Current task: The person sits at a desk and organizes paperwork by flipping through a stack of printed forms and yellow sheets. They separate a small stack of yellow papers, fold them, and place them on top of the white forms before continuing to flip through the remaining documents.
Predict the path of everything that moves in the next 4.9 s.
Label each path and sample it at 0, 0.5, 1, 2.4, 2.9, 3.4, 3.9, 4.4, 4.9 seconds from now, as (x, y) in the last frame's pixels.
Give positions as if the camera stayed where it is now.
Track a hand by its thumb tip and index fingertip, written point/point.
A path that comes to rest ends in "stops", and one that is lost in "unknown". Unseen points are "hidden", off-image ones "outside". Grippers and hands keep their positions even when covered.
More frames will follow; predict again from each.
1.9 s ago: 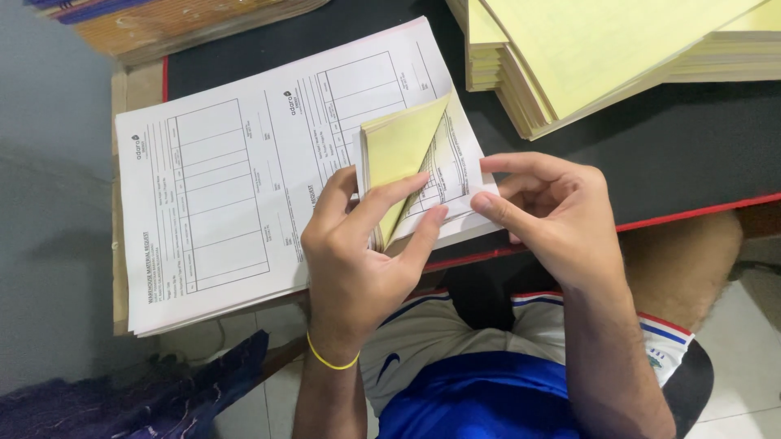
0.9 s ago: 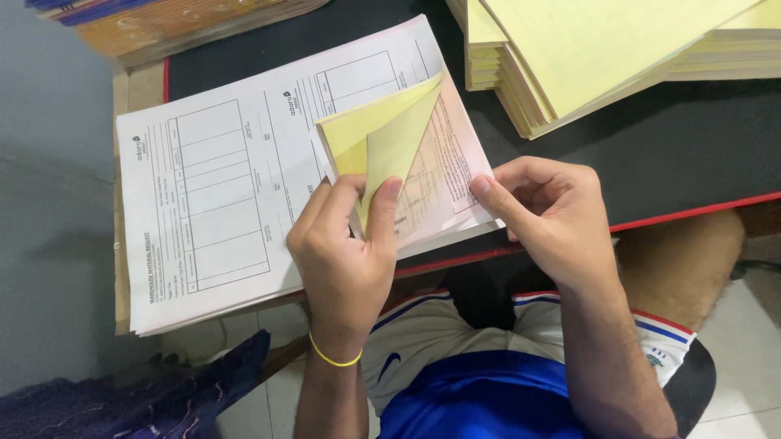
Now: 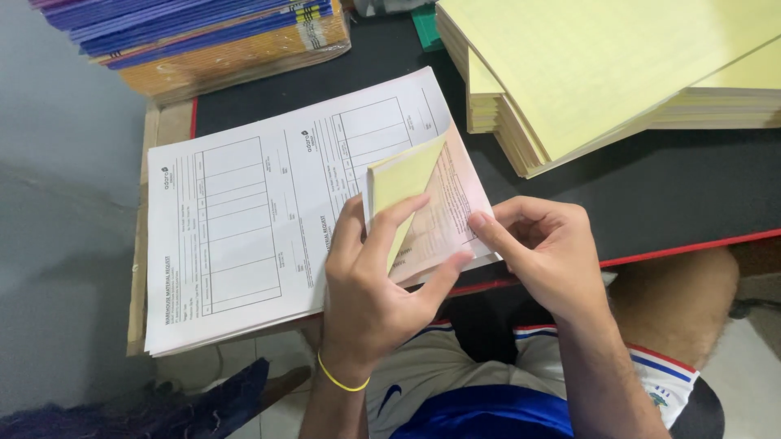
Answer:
bundle of white forms with yellow back: (311, 216) (314, 214) (316, 214) (307, 223) (444, 312) (584, 311) outside outside outside
left hand: (467, 250)/(422, 196) (429, 234)/(407, 189) (396, 220)/(423, 195) (436, 238)/(428, 235) outside (483, 424)/(351, 265) (693, 291)/(734, 272) (734, 176)/(656, 156) (777, 139)/(692, 126)
right hand: (472, 219)/(472, 230) (480, 221)/(475, 230) (478, 220)/(477, 233) (514, 216)/(466, 220) (565, 284)/(537, 271) outside/(774, 287) outside outside outside

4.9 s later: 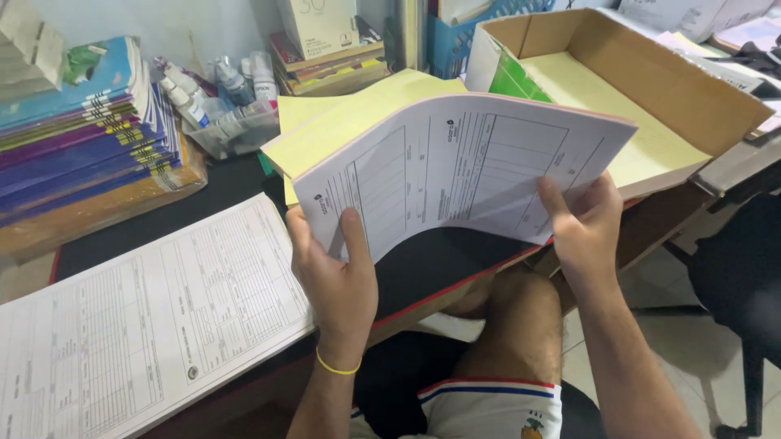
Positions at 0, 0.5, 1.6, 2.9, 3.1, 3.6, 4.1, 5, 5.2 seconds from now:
bundle of white forms with yellow back: (454, 171) (456, 176) (443, 333) (454, 186) (452, 183) (449, 183) (439, 184) (449, 182) (451, 179)
left hand: (355, 207)/(332, 207) (361, 230)/(329, 204) (364, 359)/(368, 384) (370, 270)/(324, 255) (354, 263)/(318, 256) (349, 264)/(332, 257) (348, 265)/(330, 263) (347, 267)/(335, 268) (345, 271)/(333, 266)
right hand: (537, 182)/(560, 156) (549, 191)/(550, 181) (528, 317)/(527, 297) (539, 187)/(557, 162) (530, 187)/(562, 151) (532, 186)/(560, 156) (536, 171)/(569, 96) (549, 169)/(592, 121) (534, 185)/(545, 159)

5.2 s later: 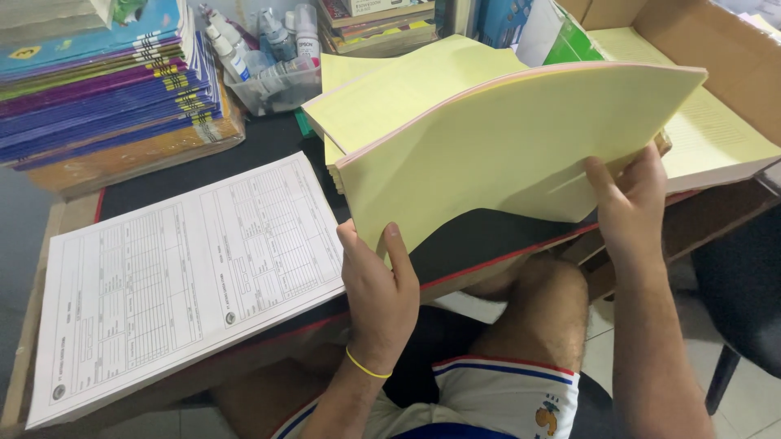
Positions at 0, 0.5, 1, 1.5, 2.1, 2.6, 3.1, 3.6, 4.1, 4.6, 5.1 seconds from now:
bundle of white forms with yellow back: (506, 144) (487, 126) (432, 71) (478, 32) (484, 21) (470, 41) (467, 49) (462, 51) (453, 48) (445, 62) (430, 84)
left hand: (389, 229)/(376, 223) (342, 187)/(329, 191) (278, 53)/(274, 29) (260, 109)/(320, 94) (313, 126)/(354, 100) (393, 169)/(404, 188) (385, 170)/(418, 195) (422, 202)/(422, 152) outside (302, 73)/(314, 95) (316, 100)/(310, 114)
right hand: (592, 159)/(608, 131) (604, 123)/(610, 97) (569, 62)/(560, 60) (608, 61)/(613, 60) (627, 53)/(624, 63) (613, 56)/(616, 67) (610, 63)/(610, 62) (612, 66)/(610, 67) (606, 83)/(603, 82) (541, 45)/(556, 38) (512, 80)/(521, 68)

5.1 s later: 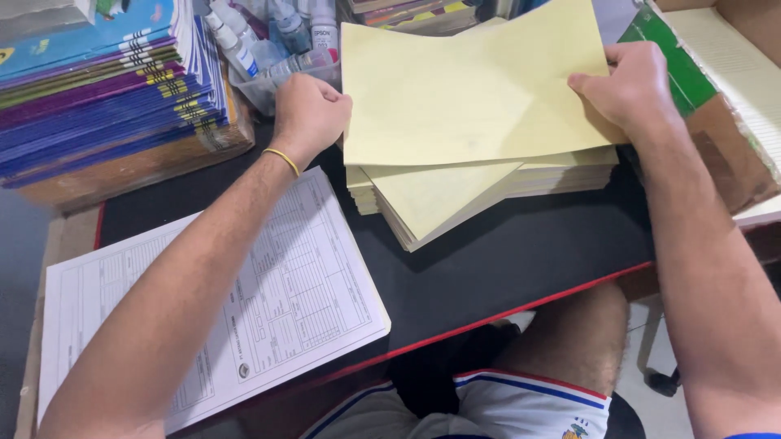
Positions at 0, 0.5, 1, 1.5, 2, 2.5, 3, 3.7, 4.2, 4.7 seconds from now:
bundle of white forms with yellow back: (476, 93) (472, 100) (478, 107) (473, 110) (477, 108) (475, 108) (470, 110) (368, 188) stops
left hand: (336, 106)/(329, 125) (343, 109)/(350, 125) (346, 113)/(342, 127) (351, 115)/(342, 126) (349, 112)/(348, 122) (354, 108)/(353, 122) (382, 283)/(337, 276) (320, 362)/(284, 338) (319, 366)/(282, 337) (249, 337)/(247, 360)
right hand: (571, 82)/(582, 65) (575, 83)/(589, 57) (575, 88)/(583, 68) (576, 88)/(580, 75) (575, 73)/(590, 61) (511, 136)/(532, 132) (497, 136)/(524, 132) (357, 307)/(370, 333) (362, 314)/(364, 319) (345, 315)/(346, 318)

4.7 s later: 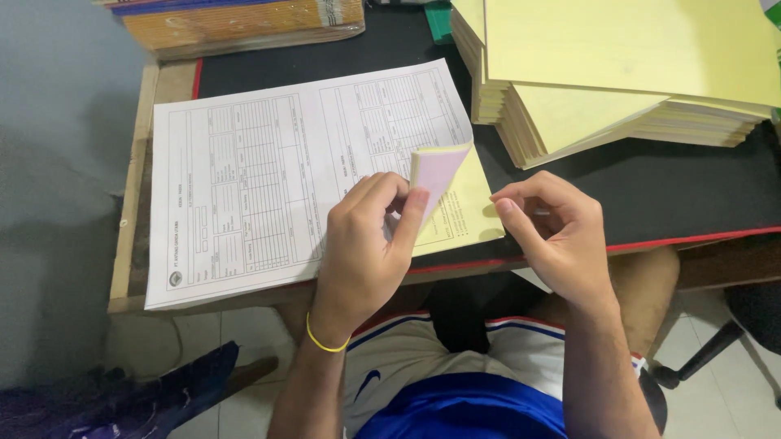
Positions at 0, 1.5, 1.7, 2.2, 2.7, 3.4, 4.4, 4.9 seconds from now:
left hand: (422, 191)/(407, 219) (422, 202)/(407, 217) (426, 204)/(379, 195) (436, 211)/(410, 203) (418, 200)/(404, 190) (433, 213)/(430, 195) (435, 215)/(420, 193) (427, 201)/(402, 218)
right hand: (499, 201)/(493, 207) (495, 209)/(488, 227) (489, 208)/(508, 237) (482, 205)/(485, 216) (481, 205)/(480, 218) (490, 210)/(477, 216) (485, 213)/(489, 232) (484, 211)/(494, 234)

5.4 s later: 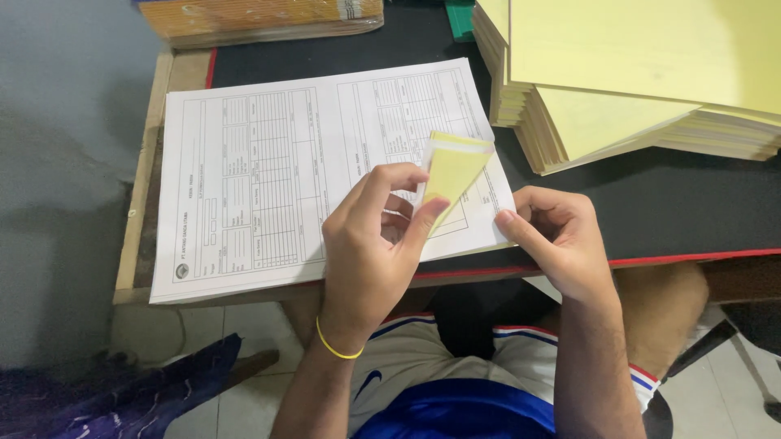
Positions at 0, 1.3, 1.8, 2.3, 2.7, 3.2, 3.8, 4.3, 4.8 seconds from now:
left hand: (445, 199)/(425, 183) (405, 215)/(451, 163) (455, 213)/(454, 173) (440, 195)/(413, 221) (411, 204)/(457, 184) (458, 221)/(450, 200) (436, 192)/(421, 217) (405, 200)/(454, 166) (488, 242)/(459, 185)

